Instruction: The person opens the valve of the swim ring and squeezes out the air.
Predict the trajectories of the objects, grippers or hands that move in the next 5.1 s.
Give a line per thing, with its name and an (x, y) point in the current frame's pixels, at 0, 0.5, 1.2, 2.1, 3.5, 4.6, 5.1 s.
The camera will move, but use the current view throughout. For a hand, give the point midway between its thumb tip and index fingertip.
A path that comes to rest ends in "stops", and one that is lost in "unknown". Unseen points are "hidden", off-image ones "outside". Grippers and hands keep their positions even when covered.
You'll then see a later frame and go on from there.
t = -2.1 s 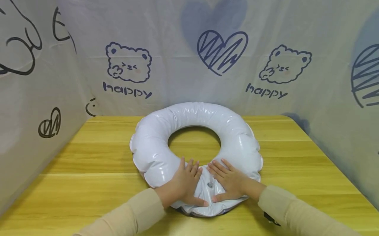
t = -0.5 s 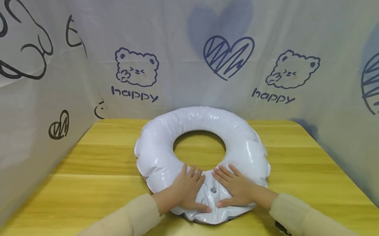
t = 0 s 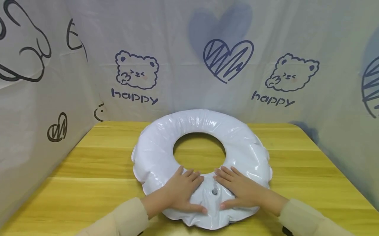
white inflatable swim ring: (201, 167) (202, 168) (202, 169) (201, 163) (200, 158) stops
left hand: (203, 188) (188, 168) (175, 168) (174, 172) (175, 166) (175, 161) (175, 161)
right hand: (215, 187) (228, 162) (236, 159) unknown

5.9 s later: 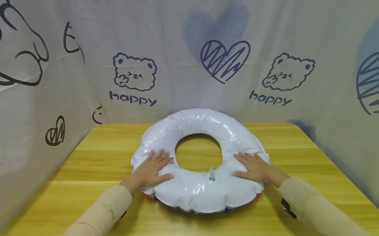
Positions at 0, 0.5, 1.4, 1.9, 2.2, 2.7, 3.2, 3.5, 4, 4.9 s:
left hand: (172, 164) (169, 162) (182, 177) (183, 178) stops
right hand: (230, 161) (231, 160) (220, 173) (219, 173) unknown

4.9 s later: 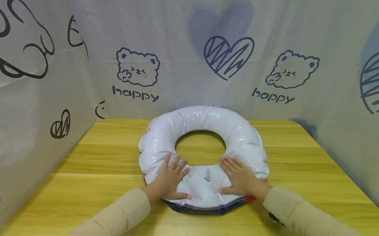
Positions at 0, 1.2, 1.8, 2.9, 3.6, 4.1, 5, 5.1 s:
white inflatable swim ring: (203, 159) (203, 160) (203, 161) (203, 161) (202, 161) (203, 162) (218, 161) (220, 161)
right hand: (215, 173) (213, 175) (210, 177) (208, 180) (208, 180) (209, 181) (238, 180) (241, 178)

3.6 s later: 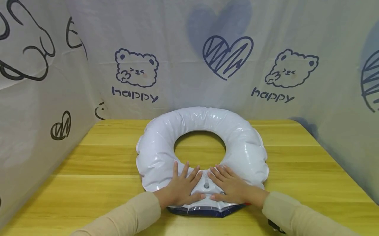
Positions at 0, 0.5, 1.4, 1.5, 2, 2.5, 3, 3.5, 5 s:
white inflatable swim ring: (202, 161) (202, 162) (217, 161) (219, 161) (221, 164) (222, 167) (217, 168) (208, 167) (208, 166)
right hand: (207, 181) (209, 181) (237, 180) (241, 178) (241, 164) (211, 180) (210, 186) stops

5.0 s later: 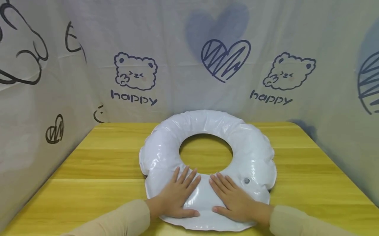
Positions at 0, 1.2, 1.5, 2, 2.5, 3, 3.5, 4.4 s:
left hand: (198, 190) (194, 187) (188, 185) (188, 184) unknown

